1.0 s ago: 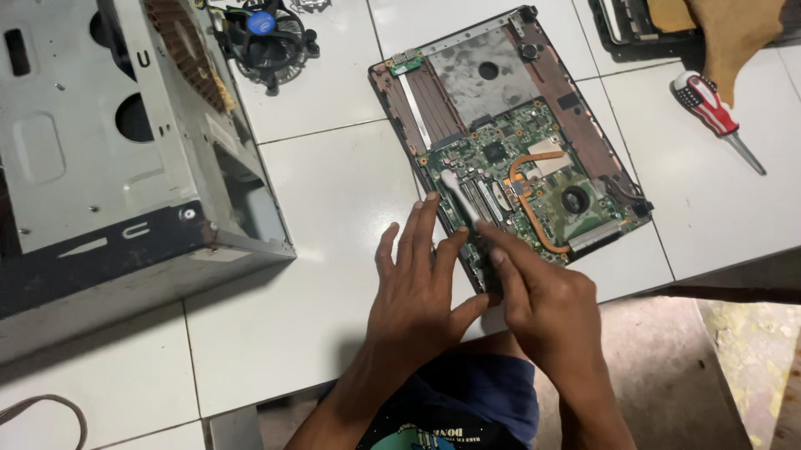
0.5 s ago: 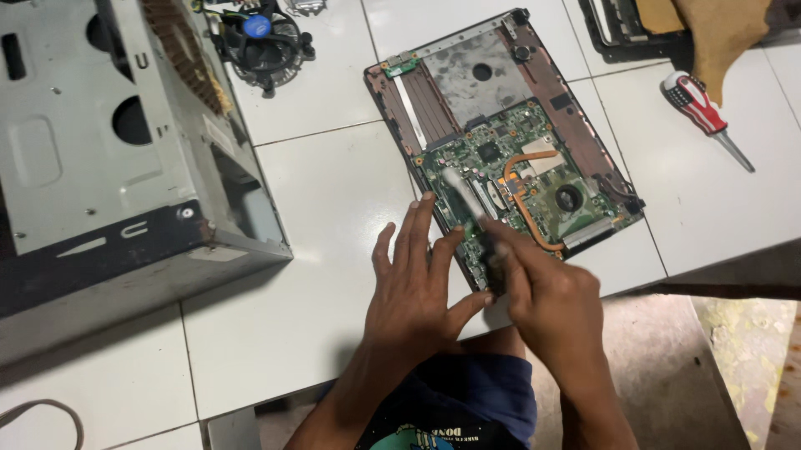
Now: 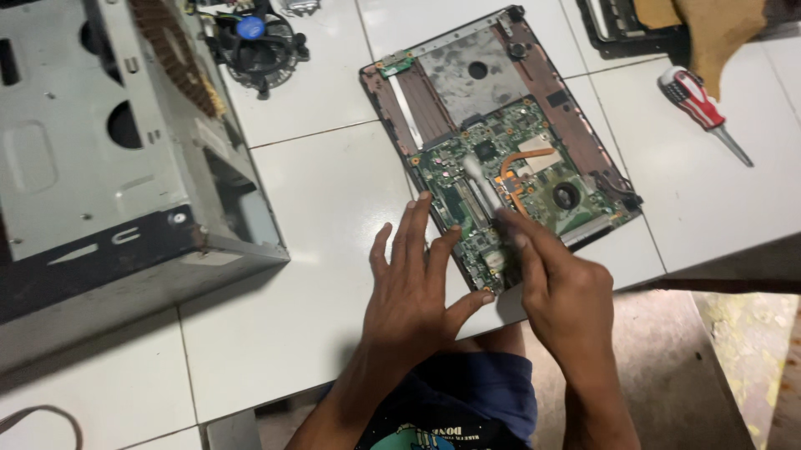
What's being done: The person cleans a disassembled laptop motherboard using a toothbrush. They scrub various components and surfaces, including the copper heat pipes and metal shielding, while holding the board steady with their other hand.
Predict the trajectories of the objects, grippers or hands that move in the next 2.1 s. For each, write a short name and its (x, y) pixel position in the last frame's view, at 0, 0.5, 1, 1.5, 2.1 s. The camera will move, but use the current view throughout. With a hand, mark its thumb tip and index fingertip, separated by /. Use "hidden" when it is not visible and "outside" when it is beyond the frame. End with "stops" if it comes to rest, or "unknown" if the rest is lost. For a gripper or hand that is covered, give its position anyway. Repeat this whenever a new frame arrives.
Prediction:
left hand: (494, 293)/(456, 233) (476, 298)/(452, 225) (461, 288)/(447, 214) (491, 284)/(448, 212) (487, 280)/(446, 211)
right hand: (523, 241)/(505, 211) (517, 259)/(501, 225) (525, 256)/(505, 224) (520, 257)/(504, 228) (504, 265)/(493, 231)

